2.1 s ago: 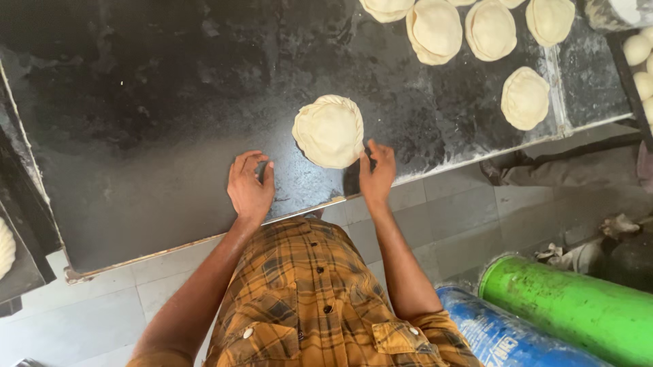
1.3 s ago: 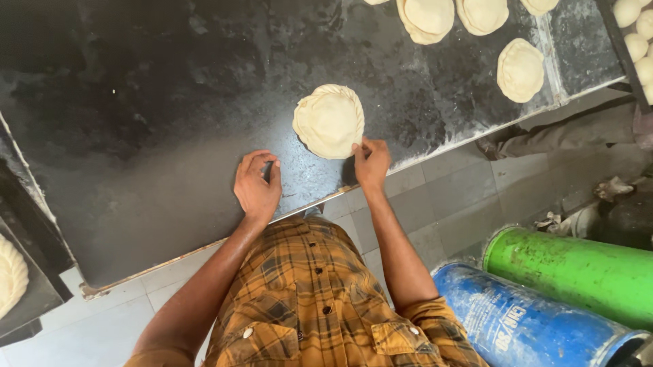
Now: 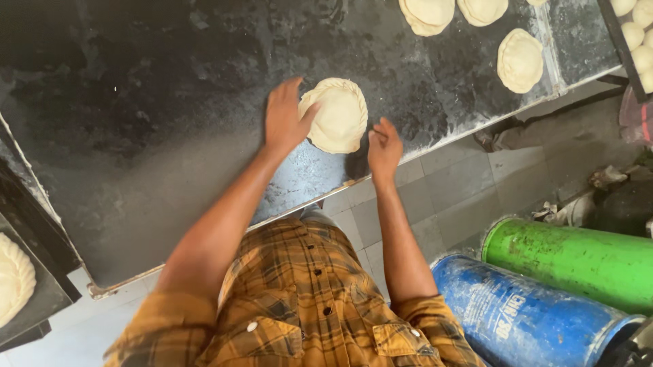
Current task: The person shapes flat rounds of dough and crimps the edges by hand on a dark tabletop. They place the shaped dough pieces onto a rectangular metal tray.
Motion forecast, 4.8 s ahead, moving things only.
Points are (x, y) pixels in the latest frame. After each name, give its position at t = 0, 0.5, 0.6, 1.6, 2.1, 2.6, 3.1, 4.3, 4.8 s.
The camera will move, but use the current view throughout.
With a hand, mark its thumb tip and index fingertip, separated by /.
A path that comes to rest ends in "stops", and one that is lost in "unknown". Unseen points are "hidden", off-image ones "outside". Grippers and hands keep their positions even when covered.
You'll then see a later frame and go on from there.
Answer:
round filled dough pastry: (334, 115) (331, 120) (329, 125) (301, 128) (306, 129) (306, 127) (308, 127) (306, 121) (315, 117)
left hand: (316, 105)/(299, 79) (338, 117)/(337, 85) (335, 120)/(340, 86) (250, 149)/(242, 143) (257, 150)/(252, 145) (259, 147)/(254, 145) (261, 148)/(257, 146) (264, 141)/(259, 141) (273, 137)/(268, 139)
right hand: (372, 134)/(382, 120) (338, 121)/(356, 103) (336, 125)/(354, 105) (328, 109)/(329, 101) (342, 115)/(343, 102) (347, 128)/(336, 122) (347, 139)/(339, 126) (339, 128)/(342, 122) (345, 131)/(352, 123)

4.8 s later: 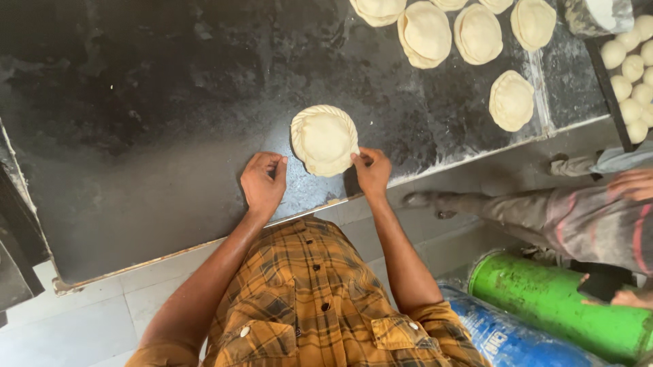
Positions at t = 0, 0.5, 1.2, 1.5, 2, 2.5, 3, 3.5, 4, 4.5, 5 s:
round filled dough pastry: (324, 140) (323, 135) (324, 133) (323, 131) (326, 131) (322, 132) (322, 136) (294, 132) (284, 131) stops
left hand: (284, 158)/(279, 159) (284, 156)/(281, 156) (288, 154)/(284, 157) (288, 154)/(284, 156) (292, 154)/(286, 156) (300, 137)/(285, 115) (326, 130)/(327, 102) (271, 135)/(246, 115) (241, 143)/(232, 136) (245, 142)/(238, 136) (248, 141)/(241, 138)
right hand: (353, 155)/(360, 149) (361, 153)/(366, 146) (353, 158)/(361, 154) (344, 155)/(349, 153) (342, 159)/(350, 159) (340, 165)/(340, 157) (330, 136)/(349, 123) (324, 111)/(324, 104) (322, 129)/(314, 120) (316, 126)/(320, 120) (324, 130)/(327, 118)

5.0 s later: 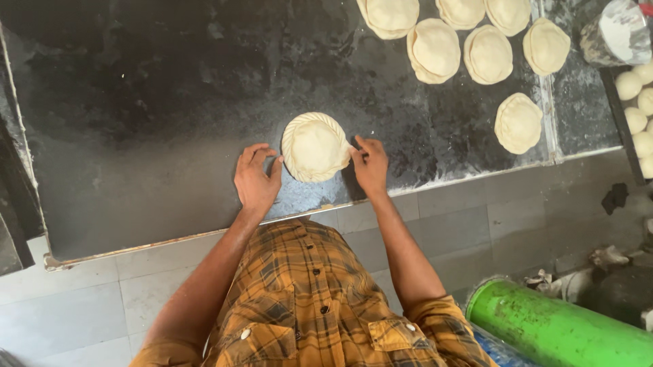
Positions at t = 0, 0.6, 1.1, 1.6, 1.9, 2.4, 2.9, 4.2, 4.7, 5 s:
left hand: (279, 159)/(273, 156) (281, 160)/(275, 156) (283, 157)/(278, 155) (286, 158)/(282, 155) (287, 159)/(283, 156) (289, 160)/(286, 156) (292, 157)/(289, 153) (318, 191)/(316, 146) (261, 166)/(258, 154) (266, 168)/(264, 159)
right hand: (352, 150)/(355, 139) (354, 156)/(353, 147) (346, 173)/(342, 158) (346, 160)/(345, 155) (355, 165)/(350, 155) (341, 172)/(340, 171) (354, 170)/(350, 166) (307, 216)/(323, 148) (303, 186)/(319, 127) (291, 186)/(315, 122)

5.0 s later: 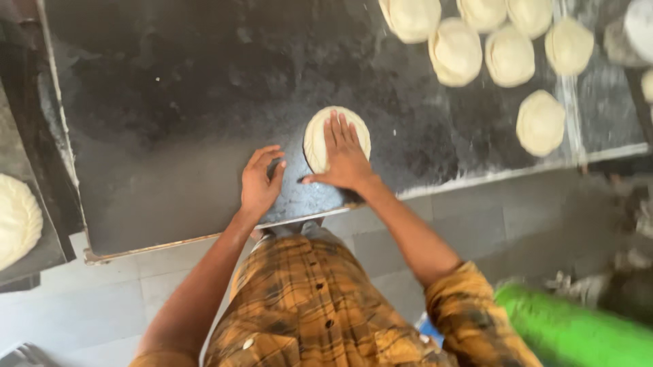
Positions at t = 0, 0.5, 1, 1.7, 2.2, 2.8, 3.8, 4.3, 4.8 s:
round filled dough pastry: (337, 142) (337, 136) (337, 135) (344, 140) (346, 136) (342, 158) (383, 144) (283, 121) (165, 159)
left hand: (281, 165)/(280, 156) (268, 150)/(276, 148) (270, 147)/(276, 147) (282, 150)/(285, 150) (277, 149)/(284, 149) (326, 139)/(311, 120) (365, 145)/(362, 130) (270, 126)/(261, 118) (146, 173)/(138, 170)
right hand: (305, 184)/(331, 119) (299, 184)/(311, 118) (295, 199)/(311, 140) (325, 156)/(350, 106) (297, 175)/(319, 120) (354, 149)/(374, 115) (389, 145)/(393, 133) (312, 110)/(297, 78) (181, 135)/(166, 114)

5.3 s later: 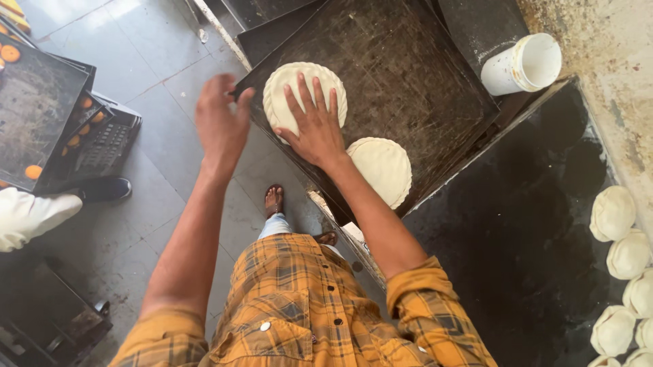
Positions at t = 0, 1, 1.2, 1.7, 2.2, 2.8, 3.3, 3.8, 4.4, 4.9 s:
round filled dough pastry: (304, 103) (297, 123) (303, 118) (261, 78) hidden hidden hidden hidden hidden hidden
round filled dough pastry: (604, 363) (604, 363) (604, 363) (604, 363) (604, 363) (604, 363) outside outside (595, 360) outside
left hand: (252, 92)/(232, 81) (250, 139)/(248, 142) (251, 134)/(245, 133) (283, 139)/(271, 118) (392, 284)/(398, 282) (503, 296)/(498, 283) (559, 272)/(539, 260) (555, 267)/(542, 253) (490, 291)/(497, 270) (497, 335)/(507, 305)
right hand: (276, 127)/(289, 80) (284, 152)/(297, 100) (282, 166)/(289, 112) (314, 208)/(332, 166) (397, 337)/(398, 330) outside (553, 297)/(539, 298) (559, 293)/(566, 302) (515, 322)/(537, 319) (496, 327)/(510, 310)

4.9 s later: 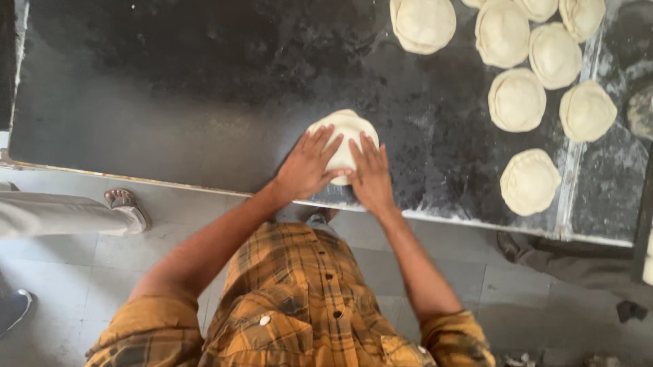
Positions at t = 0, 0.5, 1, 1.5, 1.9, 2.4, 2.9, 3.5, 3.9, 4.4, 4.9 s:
round filled dough pastry: (342, 147) (343, 166) (339, 168) (340, 162) (344, 162) (354, 160) (360, 162) (347, 162) (350, 161) (346, 159) (341, 157)
left hand: (345, 173)/(339, 135) (346, 157)/(348, 127) (332, 202)/(325, 155) (332, 224)/(335, 186) (330, 215)/(335, 183) (327, 185)/(326, 159) (356, 147)/(354, 126) (367, 142)/(368, 142) (344, 120)/(344, 114) (314, 130)/(313, 125) (314, 129)/(313, 125)
right hand: (346, 164)/(353, 136) (347, 161)/(363, 120) (352, 213)/(364, 165) (345, 222)/(352, 186) (333, 220)/(339, 185) (340, 210)/(351, 177) (380, 141)/(385, 134) (369, 160)/(369, 154) (373, 160)/(377, 150) (379, 170)/(379, 160) (370, 180)/(369, 166)

